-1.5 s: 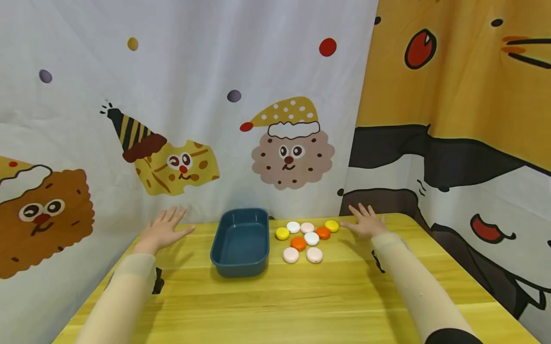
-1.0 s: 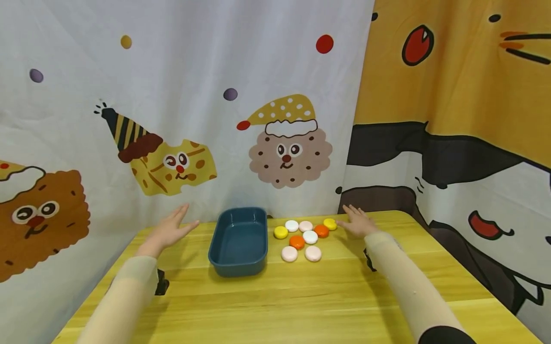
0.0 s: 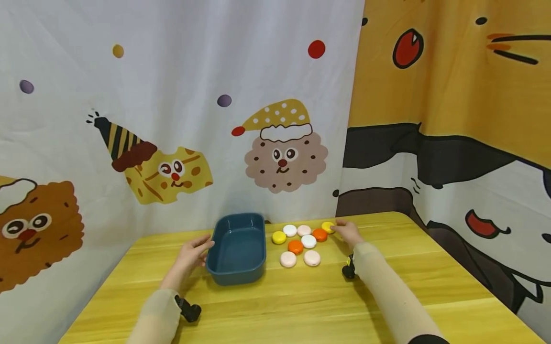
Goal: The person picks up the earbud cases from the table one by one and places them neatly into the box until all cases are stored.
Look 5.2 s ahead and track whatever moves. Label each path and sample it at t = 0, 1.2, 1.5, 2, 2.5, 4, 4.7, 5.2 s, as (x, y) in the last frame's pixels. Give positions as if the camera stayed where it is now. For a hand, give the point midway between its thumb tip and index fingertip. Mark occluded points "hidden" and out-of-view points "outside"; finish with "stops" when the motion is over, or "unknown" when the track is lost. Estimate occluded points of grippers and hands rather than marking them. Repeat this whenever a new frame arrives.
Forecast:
yellow earbud case: (328, 226) (328, 226) (329, 225) (328, 225) (330, 225) (323, 201) (314, 195) (306, 196)
right hand: (336, 225) (333, 225) (332, 226) (331, 227) (332, 226) (325, 201) (316, 195) (306, 196)

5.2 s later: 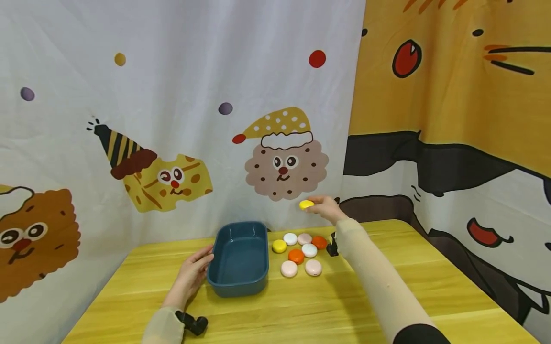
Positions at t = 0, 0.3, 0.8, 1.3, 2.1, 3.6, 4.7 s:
yellow earbud case: (307, 204) (302, 204) (295, 202) (285, 203) (268, 208) (249, 218) (237, 226)
right hand: (307, 204) (303, 204) (295, 202) (285, 203) (269, 208) (250, 219) (238, 226)

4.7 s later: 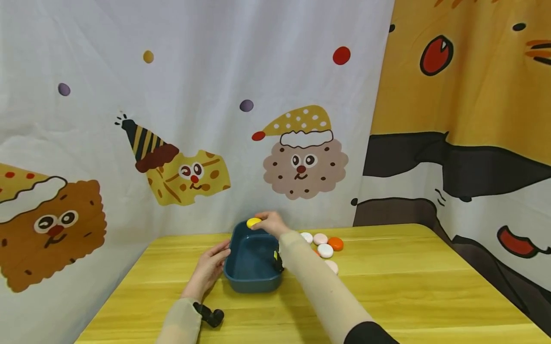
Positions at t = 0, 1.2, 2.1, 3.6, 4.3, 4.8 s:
yellow earbud case: (254, 223) (248, 235) (248, 242) stops
right hand: (254, 223) (249, 235) (258, 221) (335, 236) (336, 241) (334, 244)

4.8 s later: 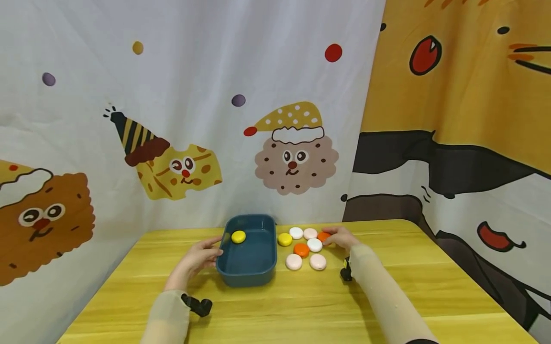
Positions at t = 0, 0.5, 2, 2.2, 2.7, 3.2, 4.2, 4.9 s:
orange earbud case: (325, 237) (327, 235) (322, 211) (320, 211) (315, 210) (305, 210) (289, 208) (275, 206)
right hand: (324, 238) (326, 235) (322, 212) (320, 212) (315, 211) (305, 211) (288, 209) (274, 207)

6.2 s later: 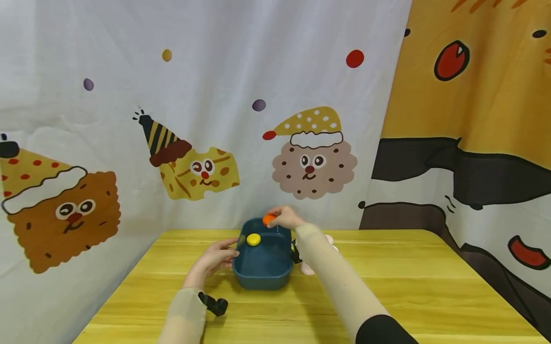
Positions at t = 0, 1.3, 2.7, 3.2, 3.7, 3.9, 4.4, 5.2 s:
orange earbud case: (269, 220) (271, 237) stops
right hand: (269, 220) (269, 220) (324, 244) (333, 258) (336, 263) (334, 266) (334, 271) (332, 271)

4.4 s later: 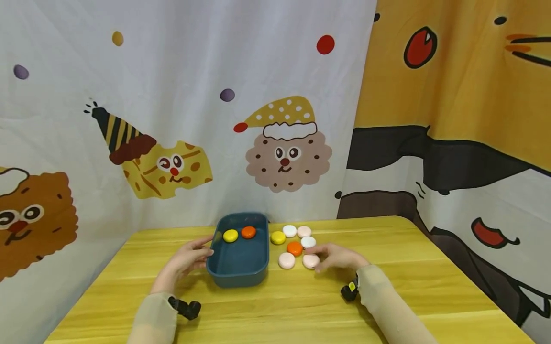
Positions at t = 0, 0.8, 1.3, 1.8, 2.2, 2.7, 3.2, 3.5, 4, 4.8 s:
pale pink earbud case: (311, 260) (311, 260) (311, 258) (310, 255) (310, 250) (312, 235) (308, 225) (304, 218) (296, 209) (272, 217)
right hand: (311, 263) (309, 263) (309, 259) (310, 257) (310, 251) (311, 237) (307, 228) (303, 220) (294, 211) (269, 220)

